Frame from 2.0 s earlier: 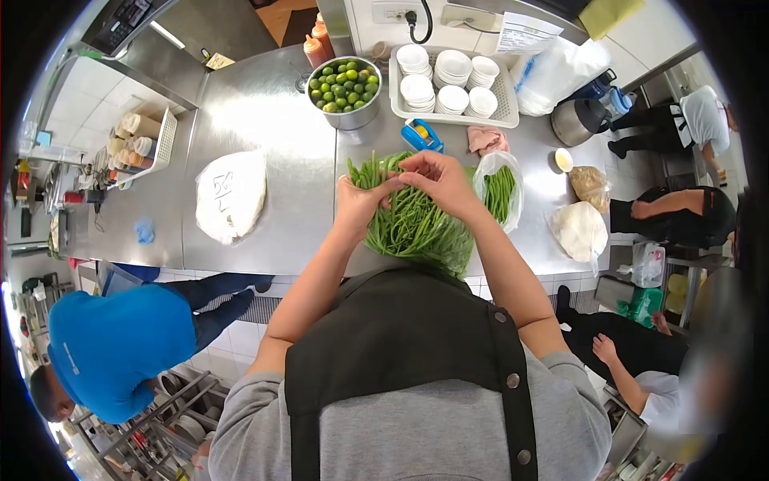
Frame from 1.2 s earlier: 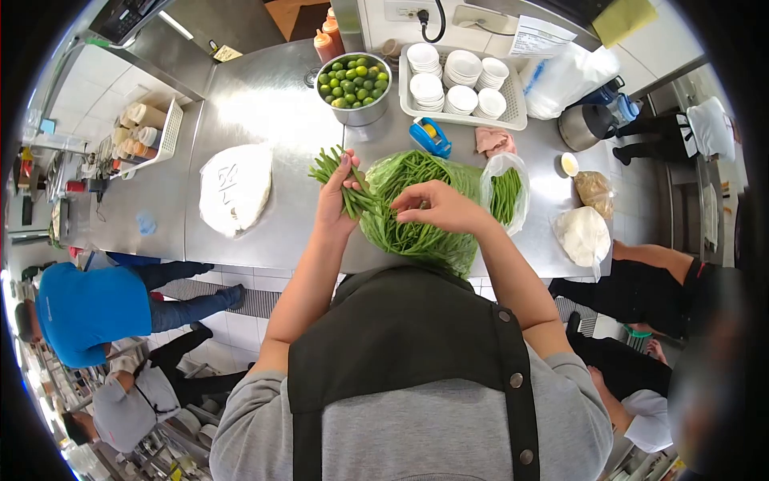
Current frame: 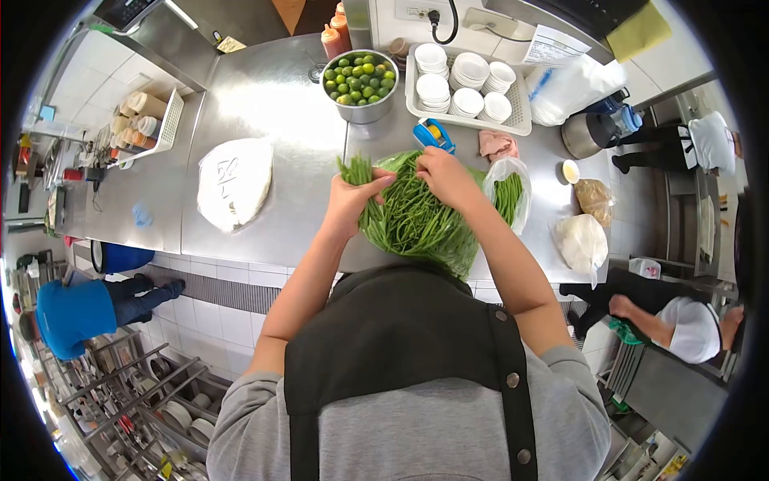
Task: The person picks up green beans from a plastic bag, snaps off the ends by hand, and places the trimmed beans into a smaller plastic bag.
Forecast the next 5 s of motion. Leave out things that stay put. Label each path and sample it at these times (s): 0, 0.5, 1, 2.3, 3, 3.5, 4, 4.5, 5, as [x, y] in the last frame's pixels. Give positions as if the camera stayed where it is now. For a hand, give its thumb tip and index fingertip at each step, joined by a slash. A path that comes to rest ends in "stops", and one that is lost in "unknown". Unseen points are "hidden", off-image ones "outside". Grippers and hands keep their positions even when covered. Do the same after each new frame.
bunch of green beans: [359, 183] [404, 173] [336, 165] [403, 176] [346, 160] [328, 172] [343, 190] [356, 191] [383, 178]
left hand: [389, 178]/[386, 177] [422, 179]/[418, 170] [357, 143]/[352, 137] [424, 188]/[419, 179] [375, 150]/[370, 144] [330, 149]/[332, 146] [353, 170]/[357, 168] [374, 177]/[373, 175] [412, 181]/[408, 175]
right hand: [421, 174]/[425, 173] [436, 175]/[439, 176] [409, 188]/[410, 191] [435, 184]/[435, 183] [411, 198]/[419, 185] [453, 152]/[451, 145] [419, 191]/[412, 187] [421, 183]/[422, 178] [419, 196]/[427, 195]

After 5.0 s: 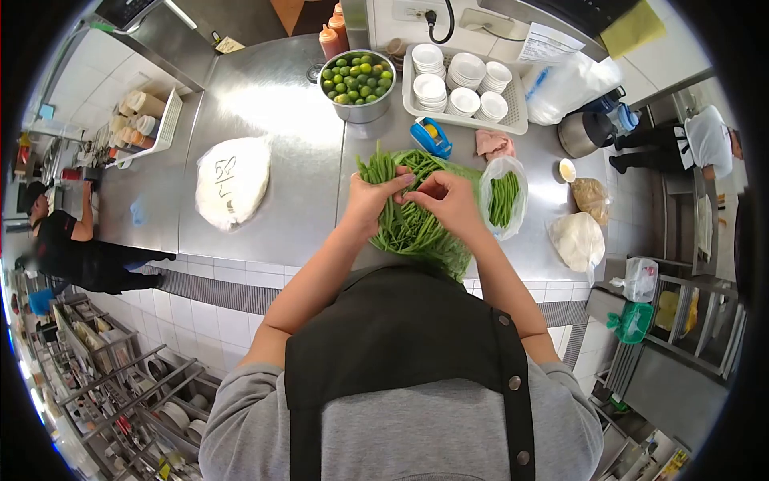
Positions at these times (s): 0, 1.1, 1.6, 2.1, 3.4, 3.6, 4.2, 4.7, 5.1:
bunch of green beans: [380, 176] [343, 168] [381, 186] [396, 194] [462, 245] [489, 252] [531, 198] [521, 169] [505, 174]
small clear plastic bag: [503, 197] [503, 197] [503, 197] [503, 197] [503, 197] [503, 197] [503, 203] [528, 178] [521, 177]
left hand: [409, 178]/[405, 173] [366, 156]/[365, 153] [410, 191]/[409, 187] [424, 204]/[419, 197] [480, 249]/[468, 175] [510, 252]/[499, 181] [492, 190]/[509, 171] [505, 170]/[516, 146] [502, 171]/[518, 149]
right hand: [416, 193]/[423, 193] [397, 201]/[403, 200] [406, 197]/[415, 200] [414, 159]/[406, 173] [474, 222]/[459, 214] [514, 220]/[498, 212] [525, 185]/[526, 178] [516, 173]/[521, 157] [505, 179]/[507, 152]

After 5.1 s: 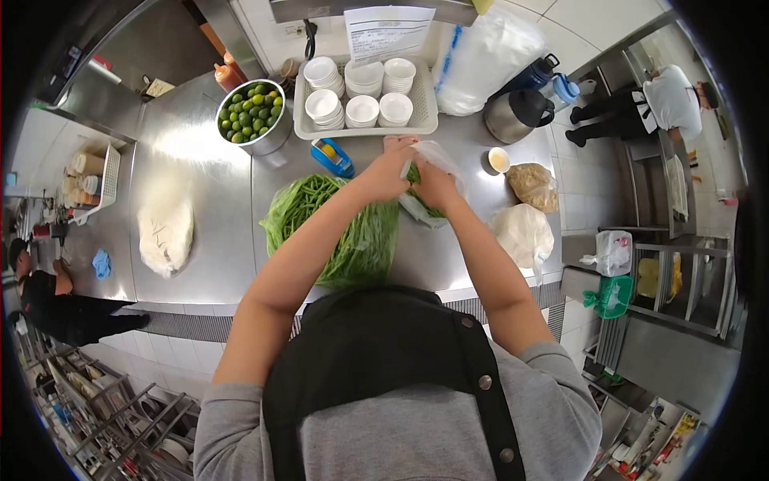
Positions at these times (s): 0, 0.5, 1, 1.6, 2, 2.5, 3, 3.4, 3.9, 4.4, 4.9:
bunch of green beans: hidden hidden hidden hidden hidden hidden hidden [282, 239] [251, 220] [249, 215] [246, 223]
large green plastic bag of beans: [330, 228] [330, 228] [334, 236] [315, 237] [282, 244] stops
left hand: [403, 181]/[419, 152] [404, 185]/[417, 155] [280, 213]/[279, 205] [291, 251]/[293, 240] [153, 357]/[131, 340] [89, 414]/[82, 405] [192, 327]/[150, 245] [281, 242]/[286, 240] [252, 216]/[257, 212] [242, 209]/[248, 204] [251, 222]/[252, 220]
right hand: [416, 186]/[417, 155] [428, 186]/[422, 170] [368, 237]/[364, 225] [337, 254]/[340, 245] [300, 233]/[304, 226] [290, 224]/[294, 213] [291, 228]/[290, 226] [293, 220]/[293, 220] [305, 234]/[305, 230] [265, 239]/[268, 236] [296, 240]/[297, 236]

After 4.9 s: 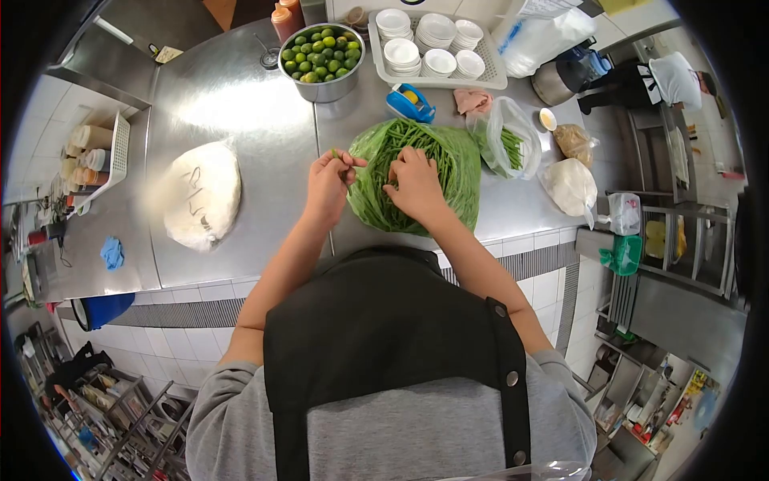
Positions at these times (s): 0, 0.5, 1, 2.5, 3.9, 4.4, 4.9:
bunch of green beans: [340, 164] [381, 176] [342, 142] [382, 168] [350, 144] [368, 164] [374, 161]
left hand: [346, 162]/[348, 159] [404, 177]/[410, 167] [355, 127]/[364, 123] [412, 175]/[402, 168] [372, 131]/[374, 137] [394, 166]/[393, 170] [409, 168]/[402, 164]
right hand: [393, 183]/[397, 178] [422, 178]/[428, 174] [414, 177]/[417, 181] [417, 165]/[419, 159] [406, 165]/[417, 170] [411, 184]/[413, 179] [427, 157]/[430, 157]

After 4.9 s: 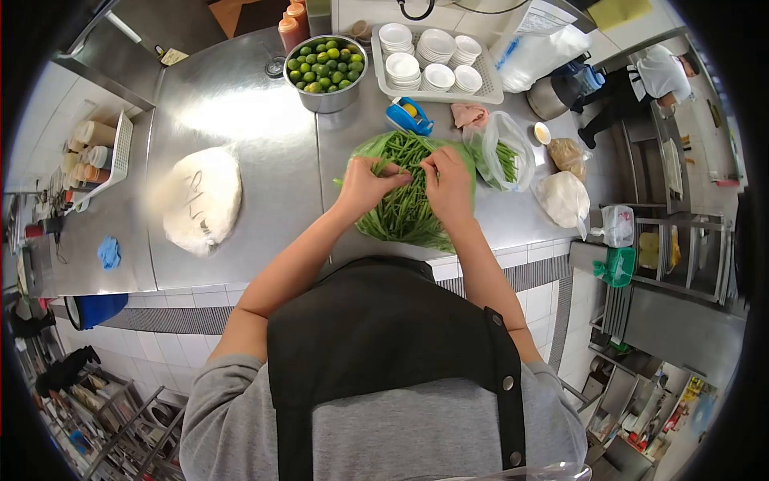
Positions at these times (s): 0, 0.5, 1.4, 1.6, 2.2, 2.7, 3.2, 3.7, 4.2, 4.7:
bunch of green beans: [374, 171] [362, 160] [347, 151] [324, 150] [340, 160] [375, 168] [376, 171] [357, 154] [346, 168] [373, 168]
left hand: [407, 178]/[401, 175] [396, 156]/[395, 153] [382, 143]/[379, 143] [348, 131]/[349, 136] [363, 149]/[370, 143] [411, 172]/[410, 171] [411, 179]/[407, 178] [391, 144]/[390, 146] [351, 147]/[350, 149] [403, 177]/[403, 164]
right hand: [425, 168]/[428, 168] [398, 189]/[404, 191] [407, 179]/[412, 175] [420, 173]/[421, 165] [403, 186]/[404, 182] [414, 178]/[419, 166] [424, 164]/[427, 164] [417, 179]/[414, 183] [389, 193]/[395, 186] [411, 168]/[415, 163]

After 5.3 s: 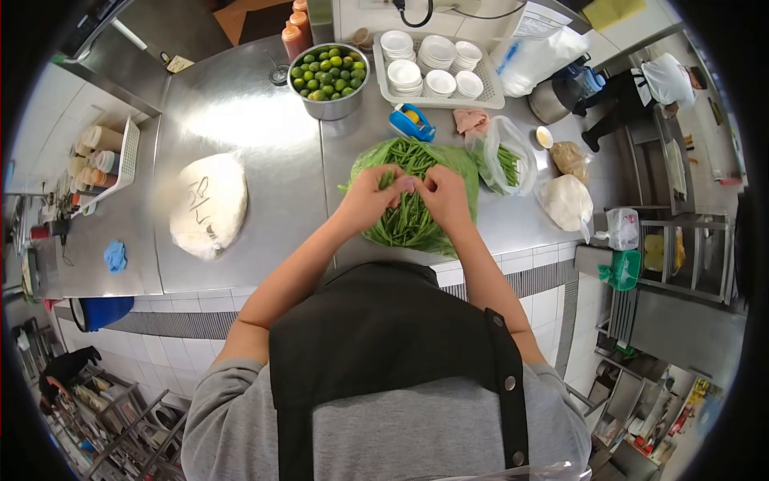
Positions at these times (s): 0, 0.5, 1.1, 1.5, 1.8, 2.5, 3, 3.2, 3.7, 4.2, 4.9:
bunch of green beans: [382, 182] [347, 159] [354, 187] [378, 180] [380, 188] [348, 163] [362, 175] [354, 173] [378, 180] [344, 153] [342, 167]
left hand: [409, 177]/[407, 190] [361, 145]/[368, 154] [374, 172]/[381, 168] [412, 186]/[406, 181] [409, 197]/[401, 194] [378, 149]/[376, 147] [369, 163]/[369, 157] [376, 164]/[375, 157] [407, 191]/[406, 186] [372, 140]/[373, 134] [360, 147]/[365, 147]
right hand: [418, 180]/[425, 181] [408, 186]/[408, 184] [411, 195]/[412, 189] [419, 172]/[421, 170] [426, 170]/[425, 164] [416, 171]/[414, 171] [414, 200]/[414, 197] [410, 186]/[411, 181] [416, 171]/[420, 171] [391, 196]/[392, 199] [390, 207]/[404, 209]

